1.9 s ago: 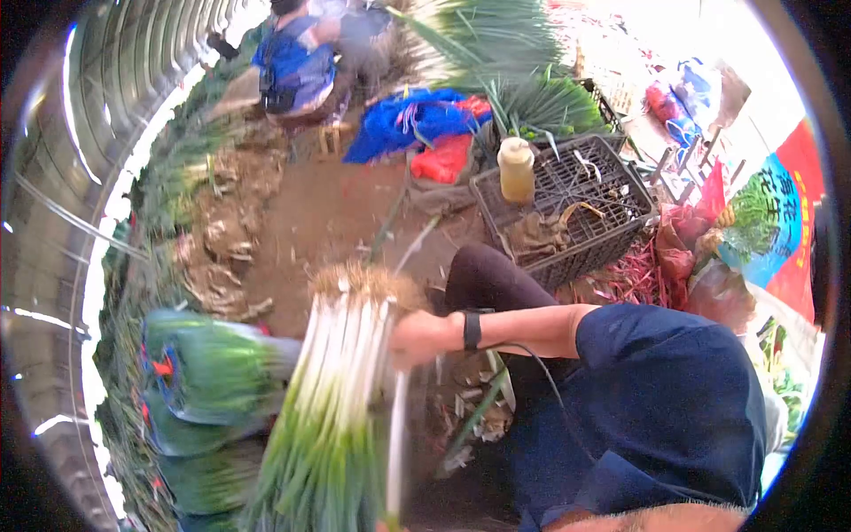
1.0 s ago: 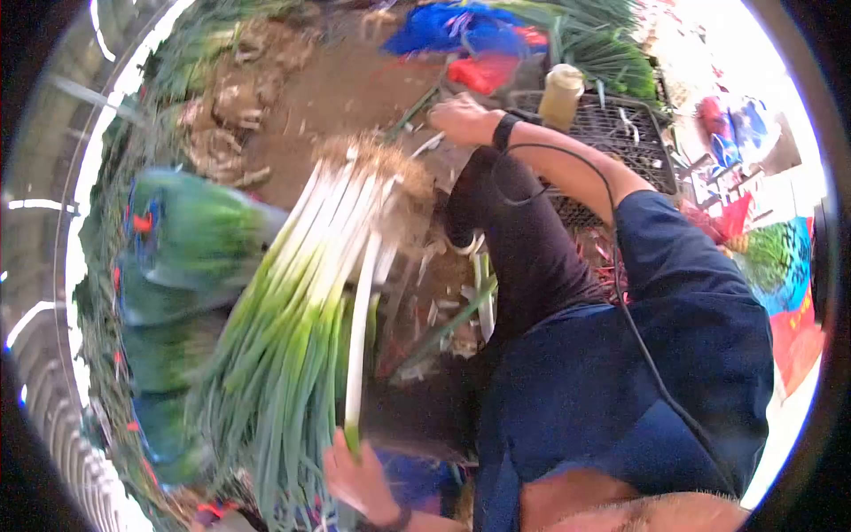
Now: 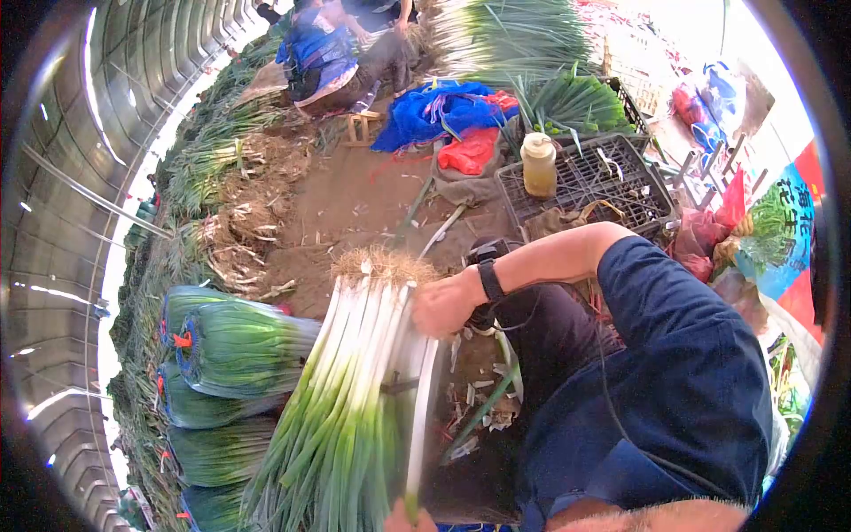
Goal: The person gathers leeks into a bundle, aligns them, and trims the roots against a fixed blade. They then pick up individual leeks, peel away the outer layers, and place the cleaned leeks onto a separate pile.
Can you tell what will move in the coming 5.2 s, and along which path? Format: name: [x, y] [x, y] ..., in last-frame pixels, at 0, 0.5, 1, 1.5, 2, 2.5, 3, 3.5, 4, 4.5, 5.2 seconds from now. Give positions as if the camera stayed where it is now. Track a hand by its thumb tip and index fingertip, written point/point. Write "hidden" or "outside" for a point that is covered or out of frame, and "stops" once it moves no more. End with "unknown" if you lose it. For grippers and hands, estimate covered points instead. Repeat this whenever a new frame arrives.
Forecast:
long leek with roots: [415, 472] [422, 478] [375, 475] [382, 448] [324, 375] [337, 375] [336, 378] [336, 378] hidden hidden hidden
left hand: [426, 511]/[399, 504] [434, 511]/[412, 504] [391, 510]/[367, 499] [391, 494]/[369, 477] [314, 404]/[302, 385] [354, 403]/[337, 389] [374, 409]/[342, 389] [378, 402]/[343, 381] [373, 398]/[336, 380] [347, 379]/[321, 378] [343, 374]/[315, 373]
right hand: [440, 331]/[438, 325] [435, 294]/[435, 286] [427, 298]/[429, 289] [408, 279]/[415, 285] [406, 253]/[411, 245] [374, 281]/[377, 264] [379, 278]/[379, 263] [375, 277]/[377, 263] [364, 280]/[375, 266] [353, 272]/[358, 251] [348, 279]/[359, 271]

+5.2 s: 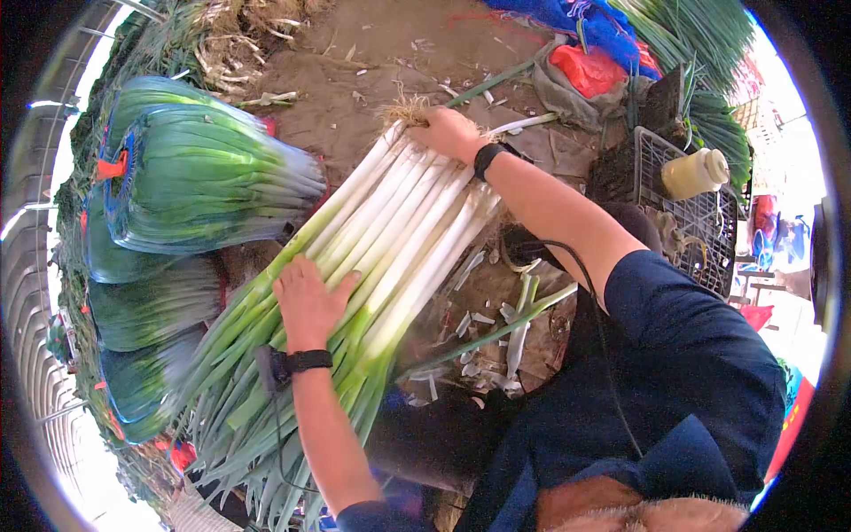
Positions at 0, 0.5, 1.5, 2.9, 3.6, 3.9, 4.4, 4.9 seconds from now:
left hand: [351, 278]/[305, 259] [364, 263]/[318, 243] [299, 273]/[285, 279] [252, 367]/[231, 353] [554, 477]/[556, 474] [528, 489]/[526, 490] outside outside
right hand: [409, 134]/[424, 128] [415, 132]/[411, 135] [393, 145]/[391, 136] [406, 130]/[393, 121] [424, 89]/[379, 86] [391, 150]/[387, 99] [395, 127]/[361, 133] [409, 147]/[374, 139]

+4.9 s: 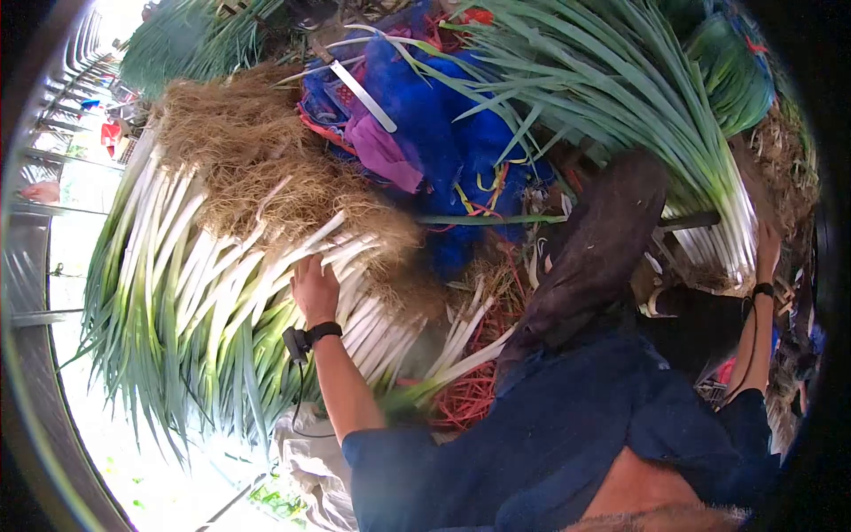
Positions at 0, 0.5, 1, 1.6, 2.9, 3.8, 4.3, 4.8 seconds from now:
long leek with roots: hidden hidden hidden [267, 258] [609, 188] [675, 119] [666, 125] [675, 126]
left hand: [324, 266]/[314, 255] [185, 240]/[174, 235] [187, 220]/[185, 208] [462, 134]/[455, 126] [622, 238]/[631, 202] [720, 128]/[729, 122] [710, 134]/[715, 123] [725, 134]/[731, 123]
right hand: [765, 234]/[767, 216] [764, 227]/[768, 216] [769, 232]/[771, 229] [649, 173]/[639, 130] unknown

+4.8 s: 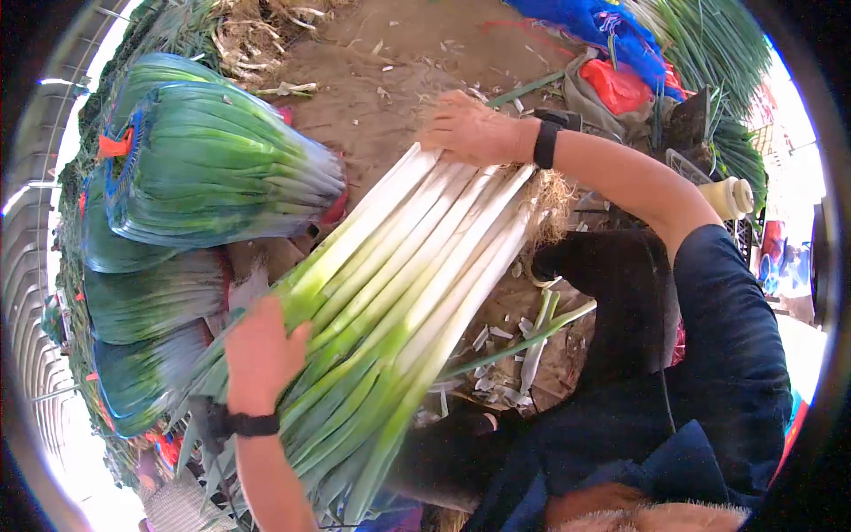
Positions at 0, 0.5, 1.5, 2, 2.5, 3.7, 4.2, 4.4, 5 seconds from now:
long leek with roots: [311, 282] [296, 276] [305, 269] [308, 261] stops
left hand: [299, 326]/[272, 311] [293, 301]/[266, 288] [292, 295]/[270, 294] [296, 287]/[277, 268] [242, 359]/[225, 345] [223, 391]/[222, 395] [235, 375]/[220, 378] [215, 375]/[195, 371] [297, 290]/[281, 275]
right hand: [441, 159]/[423, 144] [424, 153]/[416, 137] [415, 148]/[408, 136] [402, 175]/[397, 146] [406, 167]/[395, 142] [403, 168]/[395, 138] [407, 171]/[399, 144] [404, 164]/[401, 142] [404, 157]/[408, 131]

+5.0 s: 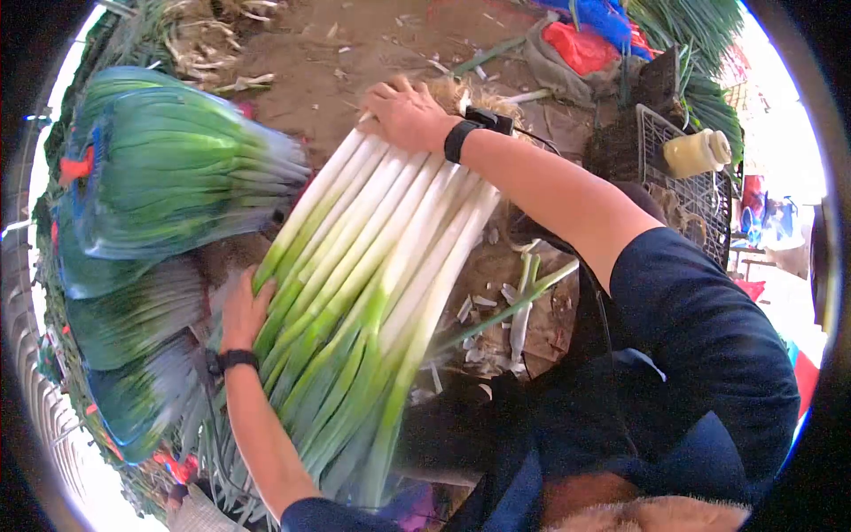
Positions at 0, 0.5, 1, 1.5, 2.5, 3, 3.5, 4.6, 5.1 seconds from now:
long leek with roots: hidden hidden hidden hidden hidden hidden hidden outside [454, 442]
left hand: [272, 282]/[254, 270] [272, 281]/[250, 268] [268, 382]/[225, 356] [461, 451]/[435, 462] [404, 364]/[356, 326] [402, 359]/[353, 335] [492, 511]/[482, 521] outside [449, 511]/[420, 488]
right hand: [364, 132]/[366, 107] [357, 128]/[357, 99] [409, 265]/[402, 220] [420, 376]/[404, 339] [453, 143]/[459, 112] [385, 251]/[365, 229] [378, 191]/[354, 168] outside [520, 310]/[500, 302]

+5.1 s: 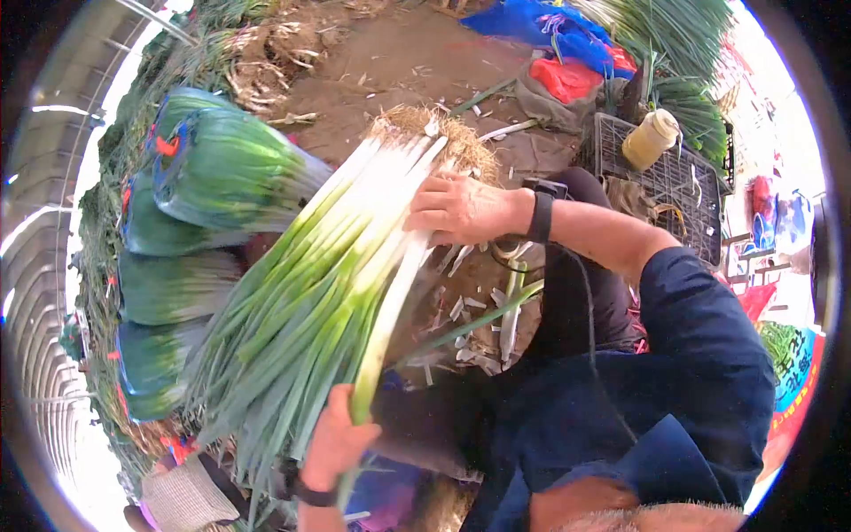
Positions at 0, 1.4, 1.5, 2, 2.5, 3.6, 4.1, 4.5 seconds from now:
long leek with roots: [379, 339] [307, 213] [300, 219] [298, 224] [303, 217] stops
left hand: [372, 423]/[353, 394] [298, 257]/[286, 234] [290, 254]/[276, 231] [274, 270]/[265, 276] [272, 259]/[266, 244] [347, 291]/[333, 272] [356, 289]/[335, 268] [358, 276]/[338, 276]
right hand: [432, 238]/[406, 221] [377, 139]/[370, 124] [378, 140]/[370, 126] [377, 138]/[372, 124] [374, 136]/[368, 121] [436, 144]/[445, 136] [434, 144]/[445, 133] [441, 151]/[444, 134]

